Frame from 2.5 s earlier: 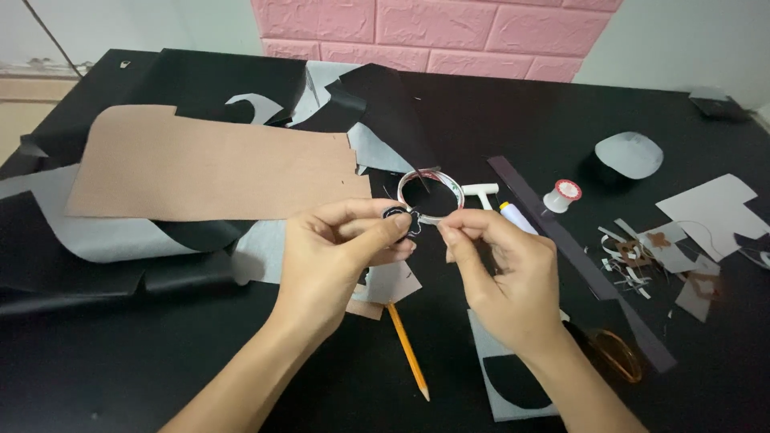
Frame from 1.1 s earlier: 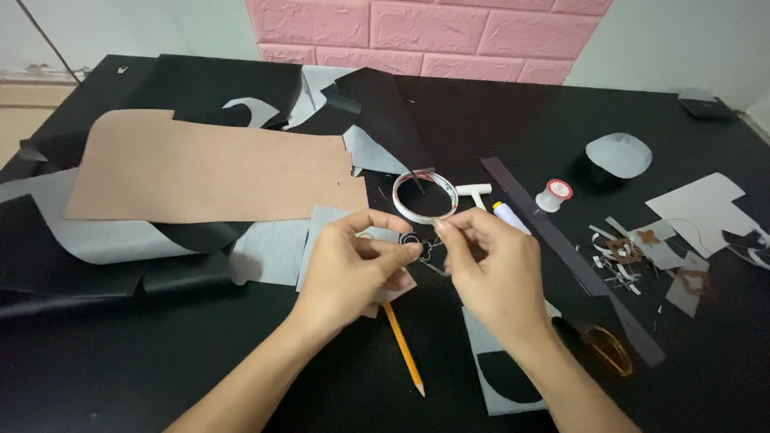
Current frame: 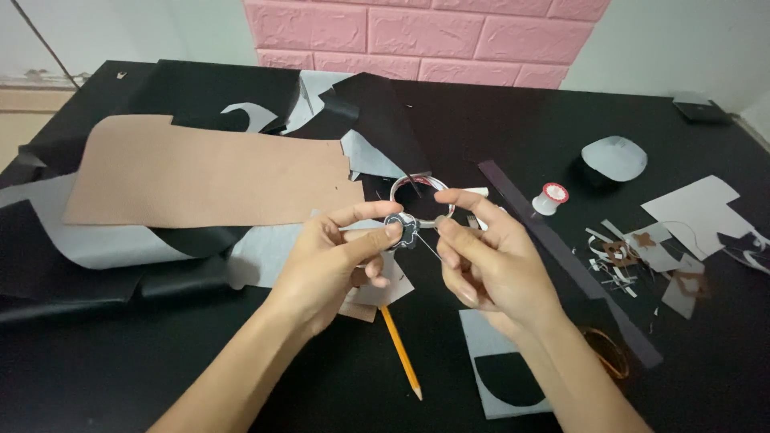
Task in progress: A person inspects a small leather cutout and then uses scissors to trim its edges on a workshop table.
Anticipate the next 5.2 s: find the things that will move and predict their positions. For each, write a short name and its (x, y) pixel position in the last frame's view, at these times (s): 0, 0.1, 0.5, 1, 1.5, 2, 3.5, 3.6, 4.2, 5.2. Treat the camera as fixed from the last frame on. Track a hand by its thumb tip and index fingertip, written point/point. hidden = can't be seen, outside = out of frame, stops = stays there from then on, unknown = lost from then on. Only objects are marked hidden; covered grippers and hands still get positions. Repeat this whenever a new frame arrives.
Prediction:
small black flower-shaped leather cutout: (403, 230) (408, 231) (414, 244) (422, 258) (413, 251) (406, 247) (409, 244) (411, 246) (398, 233) (390, 229)
thin white thread: (428, 247) (431, 248) (431, 253) (432, 248) (434, 244) (433, 242) (420, 241) (420, 243) hidden (421, 227)
left hand: (396, 236)/(395, 214) (400, 238)/(399, 215) (412, 253)/(407, 216) (417, 266)/(411, 219) (410, 258)/(404, 215) (401, 248)/(392, 210) (395, 243)/(408, 229) (397, 245)/(410, 232) (390, 231)/(395, 216) (387, 229)/(386, 217)
right hand: (441, 224)/(433, 199) (438, 225)/(426, 203) (436, 226)/(418, 212) (432, 233)/(419, 223) (456, 234)/(437, 221) (477, 198)/(457, 199) (434, 235)/(414, 235) (433, 236)/(415, 234) (410, 250)/(397, 248) (447, 221)/(433, 226)

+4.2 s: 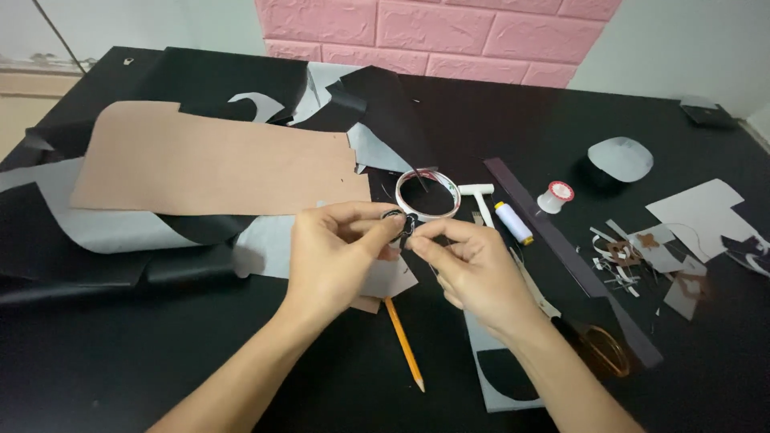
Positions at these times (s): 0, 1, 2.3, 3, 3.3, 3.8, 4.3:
small black flower-shaped leather cutout: (403, 226) (396, 222) (407, 219) (416, 224) (414, 224) (416, 237) (420, 240)
thin white thread: hidden (427, 222) (430, 229) (431, 237) (441, 217) (432, 272) (456, 234)
left hand: (395, 224)/(401, 210) (392, 223)/(392, 211) (403, 222)/(403, 208) (410, 227)/(412, 207) (409, 231)/(407, 208) (418, 244)/(408, 195) (411, 248)/(402, 209)
right hand: (415, 244)/(402, 242) (453, 216)/(438, 220) (430, 233)/(427, 239) (433, 229)/(429, 233) (463, 204)/(456, 197) (422, 237)/(414, 232) (513, 182)/(498, 188)

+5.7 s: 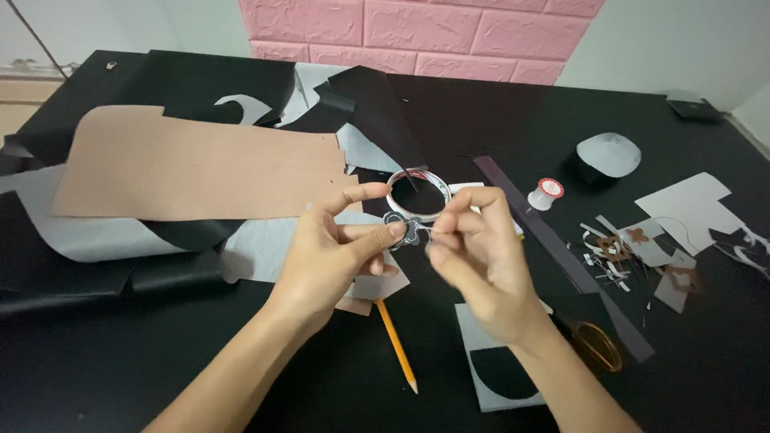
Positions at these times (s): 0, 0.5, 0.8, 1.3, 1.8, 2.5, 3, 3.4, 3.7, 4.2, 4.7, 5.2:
small black flower-shaped leather cutout: (404, 229) (411, 235) (404, 227) (408, 234) (417, 250) (396, 223) (401, 236) (403, 249) stops
scissors with amber handles: (570, 330) (570, 330) (570, 330) (570, 330) (570, 330) (570, 330) (570, 330) (570, 330) (570, 330) (559, 328) (573, 332) (465, 343)
thin white thread: (426, 229) (442, 221) (451, 241) (427, 237) (439, 243) (413, 235) (431, 223) (448, 244) stops
left hand: (400, 231)/(385, 198) (404, 237)/(392, 203) (398, 230)/(383, 195) (406, 239)/(384, 194) (417, 249)/(375, 229) (392, 226)/(391, 203) (391, 246)/(404, 217) (398, 267)/(406, 233) (383, 247)/(402, 235) (395, 249)/(400, 238) (397, 247)/(401, 234) (397, 251)/(395, 228)
right hand: (431, 249)/(447, 212) (482, 195)/(463, 182) (488, 197)/(473, 188) (438, 239)/(439, 265) (446, 226)/(468, 250) (420, 248)/(418, 260) (430, 232)/(427, 216) (486, 240)/(493, 218) (574, 334)/(553, 295) (571, 353)/(573, 294) (571, 357)/(578, 328) (478, 354)/(472, 311)

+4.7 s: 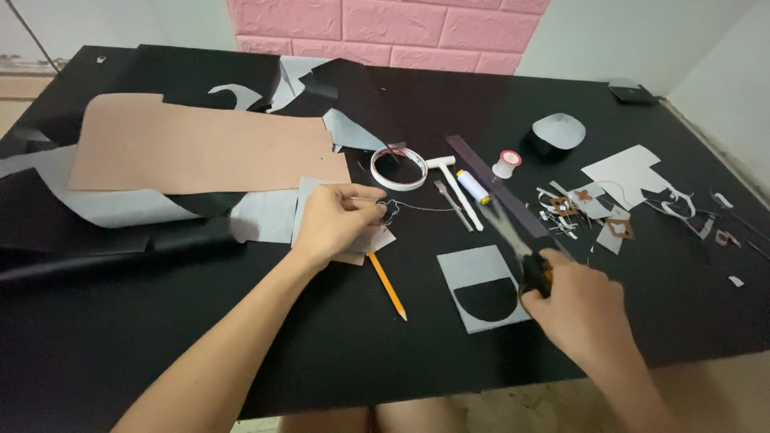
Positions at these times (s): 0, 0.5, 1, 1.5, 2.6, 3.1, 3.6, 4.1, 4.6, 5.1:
small black flower-shaped leather cutout: (389, 210) (386, 205) (384, 205) (385, 203) (383, 199) (384, 200) (384, 200) (385, 202) (387, 197) (380, 188)
scissors with amber handles: (526, 255) (442, 255) (432, 247) (431, 243) (428, 241) (425, 242) (425, 242) (426, 241) (438, 238) (428, 241)
left hand: (384, 205)/(386, 197) (385, 206)/(381, 190) (381, 204)/(377, 192) (380, 200)/(377, 191) (383, 199)/(379, 188) (379, 199)/(376, 188) (379, 199)/(376, 189) (383, 201)/(381, 188) (382, 198)/(380, 184) (379, 187)/(376, 168)
right hand: (531, 292)/(536, 271) (455, 287)/(449, 258) (449, 279)/(449, 248) (446, 274)/(448, 242) (444, 273)/(446, 239) (443, 271)/(445, 241) (443, 272)/(443, 241) (443, 272)/(444, 239) (450, 271)/(451, 241) (439, 281)/(444, 235)

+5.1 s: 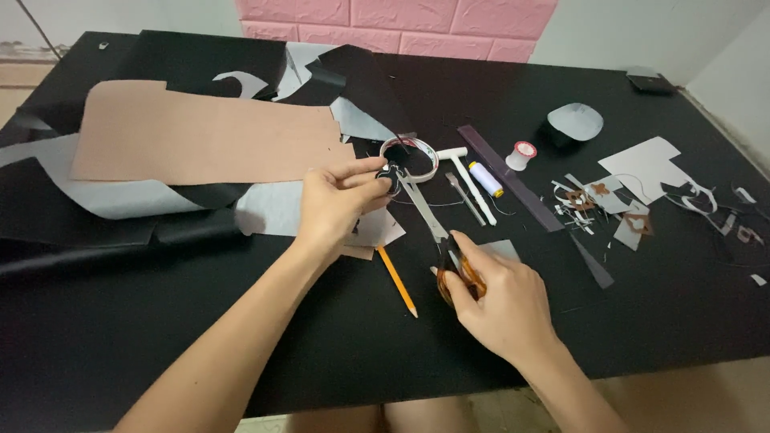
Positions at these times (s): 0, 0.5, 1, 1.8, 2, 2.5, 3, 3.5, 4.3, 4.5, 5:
small black flower-shaped leather cutout: (390, 180) (391, 178) (388, 176) (390, 180) (390, 178) (391, 177) (392, 182) (392, 183) (402, 184) (408, 190) (400, 174)
scissors with amber handles: (442, 237) (445, 231) (443, 232) (447, 233) (447, 233) (448, 234) (446, 236) (445, 236) (468, 210) (456, 173) (423, 140)
left hand: (389, 180)/(386, 160) (387, 179)/(388, 167) (385, 178)/(387, 162) (386, 178)/(389, 162) (387, 178)/(389, 165) (383, 176)/(388, 163) (387, 178)/(392, 164) (391, 180)/(393, 165) (398, 190)/(394, 166) (407, 192)/(404, 174) (395, 176)/(394, 168)
right hand: (450, 278)/(456, 230) (456, 272)/(459, 226) (453, 271)/(457, 227) (460, 271)/(460, 227) (458, 270)/(461, 230) (456, 277)/(458, 227) (457, 278)/(460, 228) (455, 276)/(459, 229) (454, 238)/(466, 208) (428, 199)/(448, 168) (401, 164)/(404, 143)

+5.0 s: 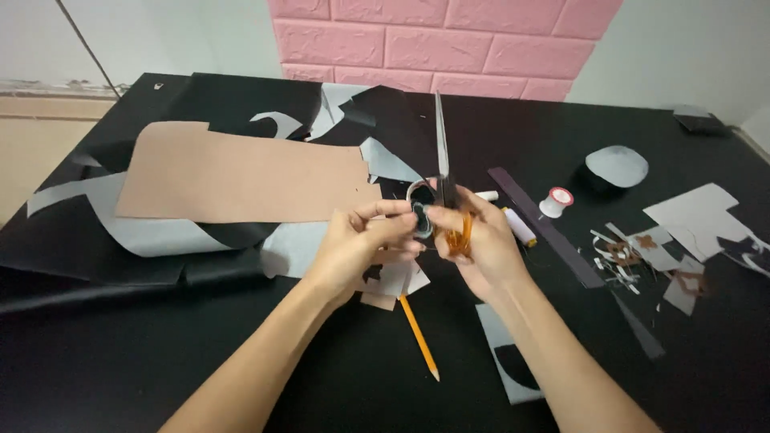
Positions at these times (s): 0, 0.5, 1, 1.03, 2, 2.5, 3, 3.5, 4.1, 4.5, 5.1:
small black flower-shaped leather cutout: (421, 220) (391, 202) (384, 197) (384, 196) (377, 193) (377, 192) (387, 198) (388, 202) stops
scissors with amber handles: (446, 186) (410, 216) (400, 220) (400, 219) (396, 222) (396, 221) (404, 220) (403, 222) (400, 224) (399, 229) (412, 219)
left hand: (416, 223)/(415, 213) (386, 194)/(385, 192) (378, 190)/(378, 184) (378, 190)/(379, 183) (378, 182)/(370, 178) (384, 182)/(377, 172) (383, 198)/(381, 188) (384, 202)/(380, 193) (384, 196)/(382, 192) (385, 194)/(381, 191) (386, 197)/(384, 184)
right hand: (422, 210)/(427, 188) (410, 249)/(393, 245) (405, 260)/(381, 216) (404, 259)/(381, 215) (390, 261)/(386, 266) (395, 258)/(389, 262) (410, 252)/(401, 265) (405, 258)/(399, 271) (402, 253)/(394, 268) (390, 258)/(386, 271) (398, 247)/(396, 258)

